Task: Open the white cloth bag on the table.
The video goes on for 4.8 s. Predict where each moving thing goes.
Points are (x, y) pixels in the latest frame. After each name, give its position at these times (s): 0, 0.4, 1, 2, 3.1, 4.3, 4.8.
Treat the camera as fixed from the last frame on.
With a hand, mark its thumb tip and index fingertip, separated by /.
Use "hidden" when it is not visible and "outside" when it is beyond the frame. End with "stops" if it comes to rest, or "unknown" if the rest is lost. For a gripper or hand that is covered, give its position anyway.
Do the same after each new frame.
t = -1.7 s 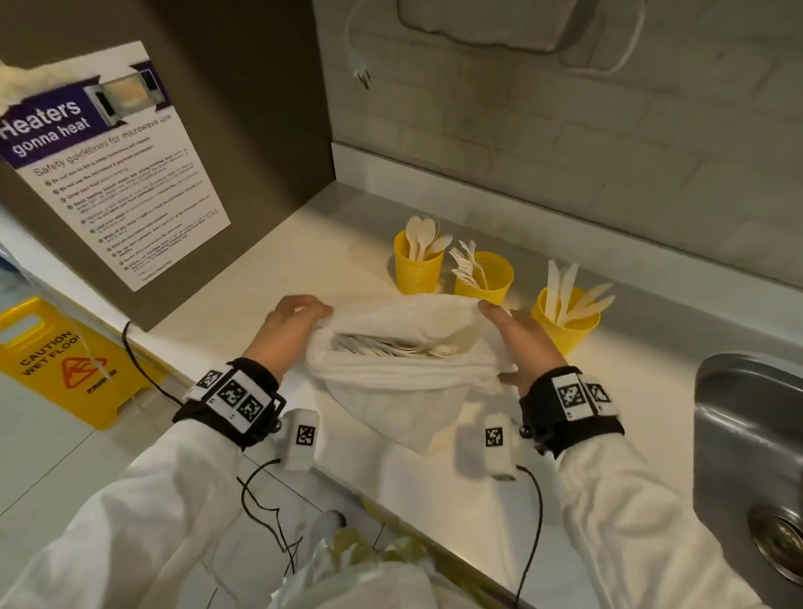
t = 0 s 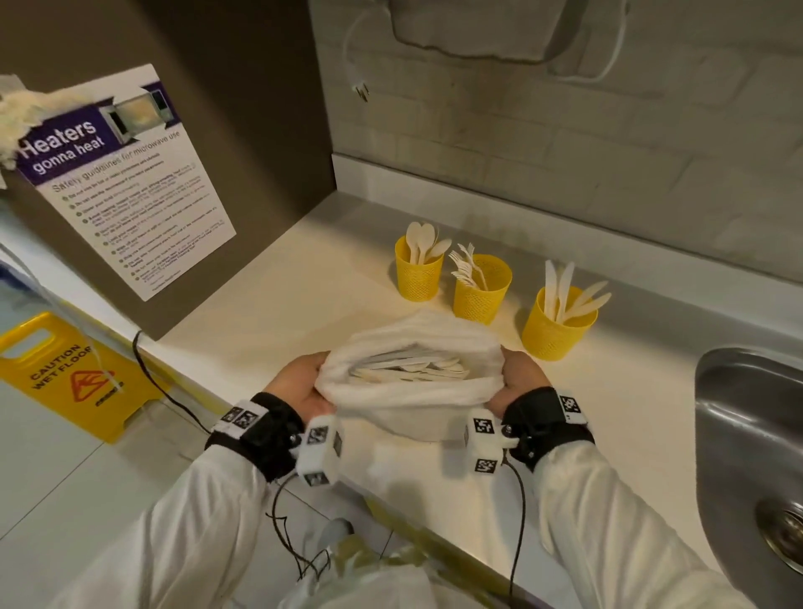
white cloth bag: (412, 377) (425, 380) (411, 381) (411, 359) (404, 383) (390, 363) (385, 354)
bunch of mixed white plastic utensils: (412, 368) (409, 367) (409, 362) (407, 344) (397, 368) (386, 345) (383, 342)
left hand: (334, 357)/(355, 358) (380, 342)/(363, 320) (338, 358)/(347, 374) (347, 320)/(370, 328) (381, 307)/(364, 312) (342, 306)/(344, 320) (323, 377)/(341, 361)

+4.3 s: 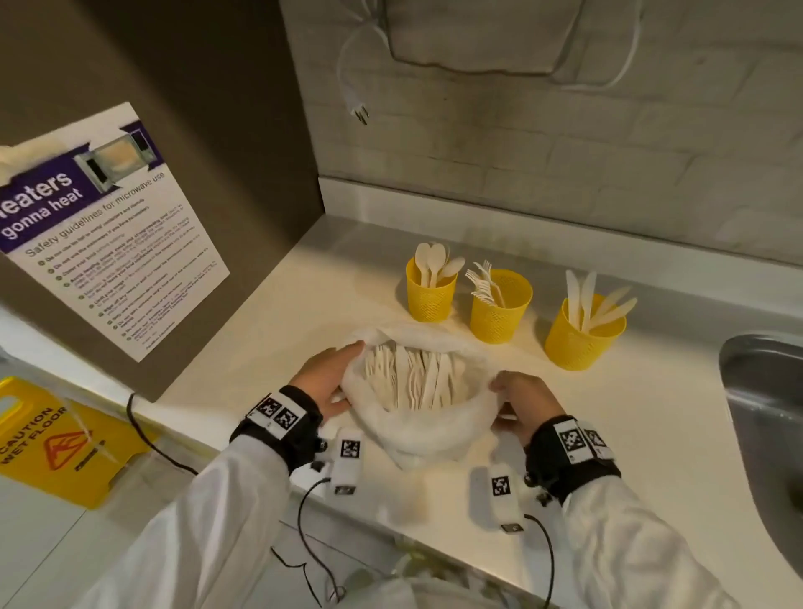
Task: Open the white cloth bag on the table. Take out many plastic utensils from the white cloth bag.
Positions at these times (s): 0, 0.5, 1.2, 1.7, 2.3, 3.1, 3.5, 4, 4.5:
left hand: (364, 342)/(364, 355) (353, 423)/(370, 402) (355, 341)/(357, 357) (426, 421)/(392, 399) (429, 403)/(410, 388) (436, 407)/(424, 373) (434, 411)/(433, 380) (430, 413)/(429, 390) (429, 410)/(403, 371)
right hand: (494, 389)/(491, 392) (482, 433)/(463, 401) (489, 364)/(484, 370) (424, 410)/(449, 407) (431, 389)/(449, 356) (428, 403)/(427, 387) (429, 397)/(423, 381) (436, 398)/(432, 383) (434, 392)/(447, 366)

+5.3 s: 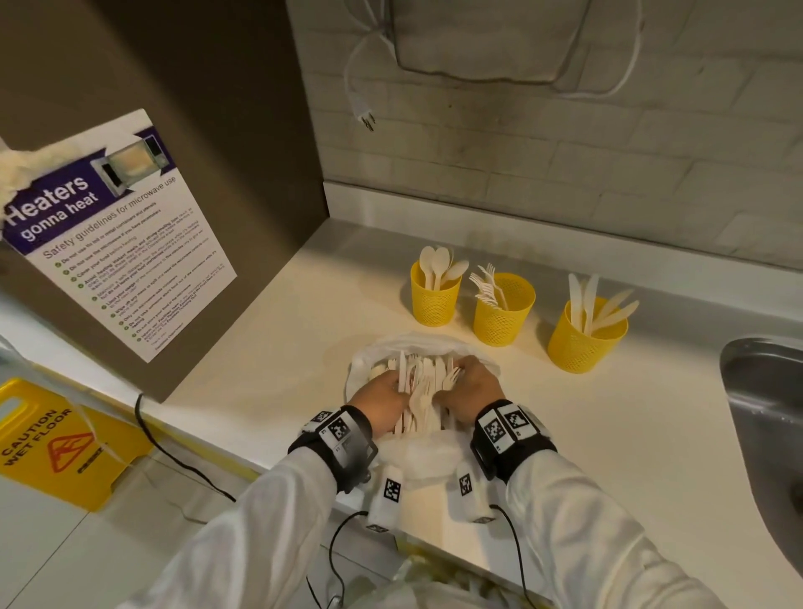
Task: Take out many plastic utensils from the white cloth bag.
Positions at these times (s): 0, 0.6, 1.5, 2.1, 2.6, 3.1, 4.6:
bunch of mixed white plastic utensils: (423, 392) (422, 388) (414, 392) (405, 386) (399, 380) (398, 379) (428, 346)
left hand: (415, 397)/(419, 388) (433, 419)/(419, 394) (437, 395)/(406, 387) (422, 385)/(396, 377) (416, 390)/(399, 380) (412, 390)/(397, 380) (475, 362)/(456, 303)
right hand: (440, 395)/(459, 367) (442, 402)/(442, 386) (449, 393)/(455, 380) (432, 390)/(431, 352) (422, 352)/(425, 345) (422, 344)/(423, 343) (430, 304)/(435, 299)

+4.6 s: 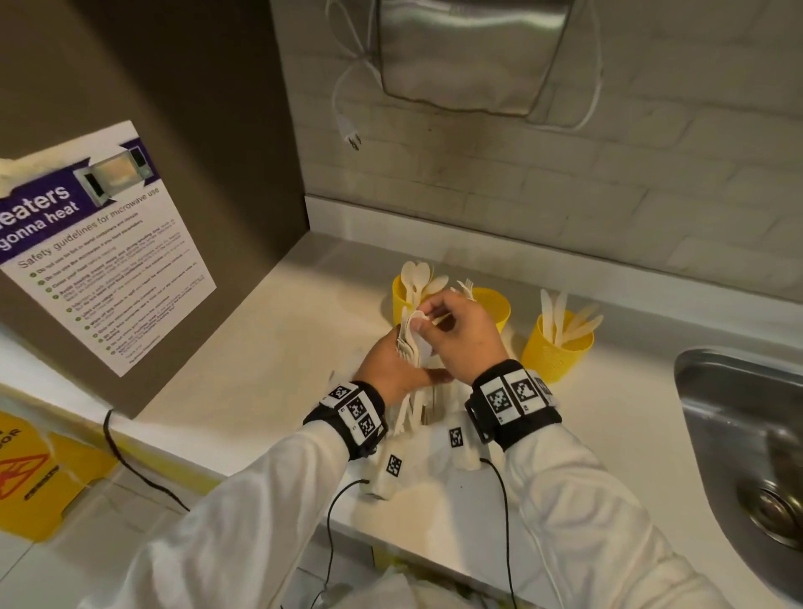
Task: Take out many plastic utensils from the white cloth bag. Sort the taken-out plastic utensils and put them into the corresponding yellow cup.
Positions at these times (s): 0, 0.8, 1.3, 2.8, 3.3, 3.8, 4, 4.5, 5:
bunch of mixed white plastic utensils: (412, 358) (418, 310) (416, 312) (444, 320) (466, 324) (445, 303) (428, 296) (385, 293) (382, 296)
small bunch of white plastic knives: hidden hidden hidden hidden (491, 304) (477, 282) (460, 271) (416, 268) (412, 269)
left hand: (456, 373)/(437, 316) (448, 316)/(434, 292) (449, 330)/(440, 299) (469, 319)/(475, 320) (500, 329)/(495, 329) (482, 306)/(476, 302) (462, 291)/(464, 293) (413, 287)/(418, 287) (409, 294)/(411, 289)
right hand: (414, 317)/(419, 313) (387, 361)/(388, 345) (389, 346)/(389, 342) (479, 302)/(456, 316) (498, 300)/(497, 275) (491, 262)/(487, 257) (474, 252)/(471, 248) (438, 253)/(435, 245) (441, 257)/(436, 250)

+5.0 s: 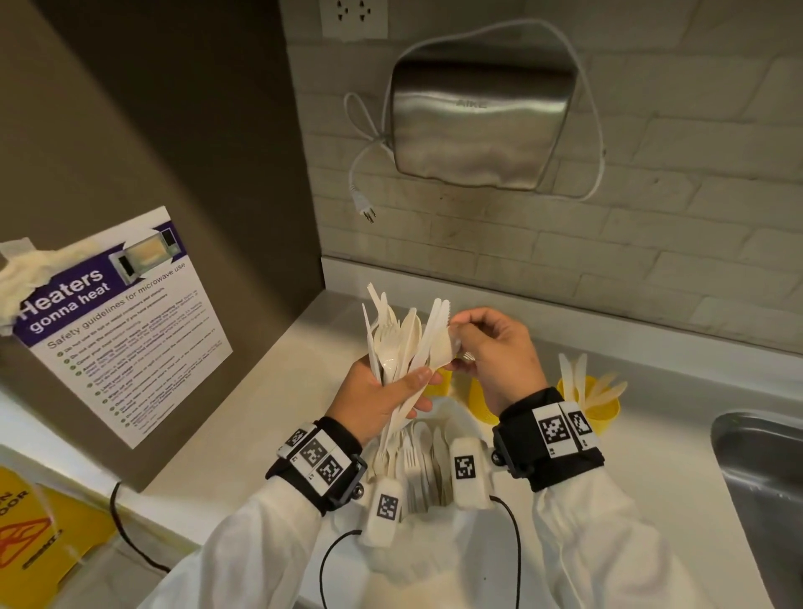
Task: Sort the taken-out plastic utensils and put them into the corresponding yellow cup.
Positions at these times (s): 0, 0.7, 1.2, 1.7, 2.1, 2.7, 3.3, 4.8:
bunch of mixed white plastic utensils: (397, 369) (373, 373) (365, 372) (367, 373) (362, 366) (375, 365) (378, 360) (381, 373)
small bunch of white plastic knives: (427, 342) (404, 342) (402, 336) (420, 318) (509, 271) (426, 300) (424, 301) (431, 289)
left hand: (423, 368)/(426, 361) (408, 373)/(411, 371) (392, 370)/(401, 365) (396, 371)/(405, 369) (393, 367)/(400, 355) (407, 366)/(412, 368) (408, 370)/(410, 363) (412, 391)/(418, 385)
right hand: (456, 330)/(450, 324) (415, 323)/(423, 318) (410, 312)/(410, 308) (435, 291)/(416, 301) (536, 238)/(514, 242) (394, 314)/(411, 324) (396, 304)/(408, 320) (390, 303)/(392, 309)

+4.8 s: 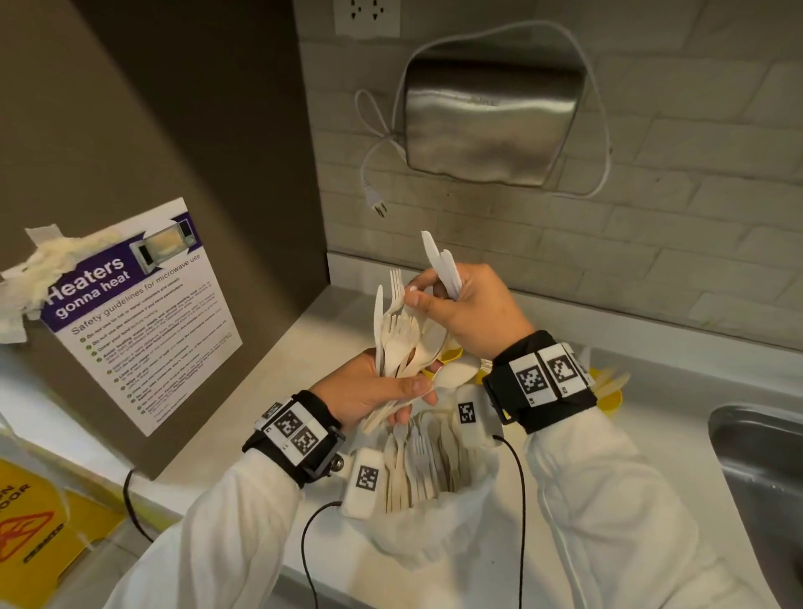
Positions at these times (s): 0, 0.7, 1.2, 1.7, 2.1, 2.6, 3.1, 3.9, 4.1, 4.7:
bunch of mixed white plastic utensils: (399, 359) (407, 360) (412, 360) (403, 322) (403, 326) (399, 335) (403, 361) (461, 357) (475, 356) (500, 362)
small bunch of white plastic knives: (448, 279) (469, 268) (528, 260) (457, 287) (453, 282) (522, 281) (534, 301) (543, 326) (602, 325) (607, 367)
left hand: (430, 375)/(433, 373) (436, 377)/(438, 373) (433, 371)/(431, 386) (418, 331)/(404, 326) (417, 336)/(403, 337) (432, 359)/(413, 339) (440, 362)/(451, 361) (499, 352)/(501, 349) (512, 355)/(512, 364) (540, 369)/(530, 372)
right hand: (408, 292)/(410, 298) (440, 271)/(440, 287) (528, 231)/(507, 245) (416, 296)/(429, 296) (416, 291)/(426, 294) (524, 255)/(512, 255) (494, 269)/(509, 303) (516, 312)/(521, 352) (576, 305)/(571, 343) (591, 343)/(605, 377)

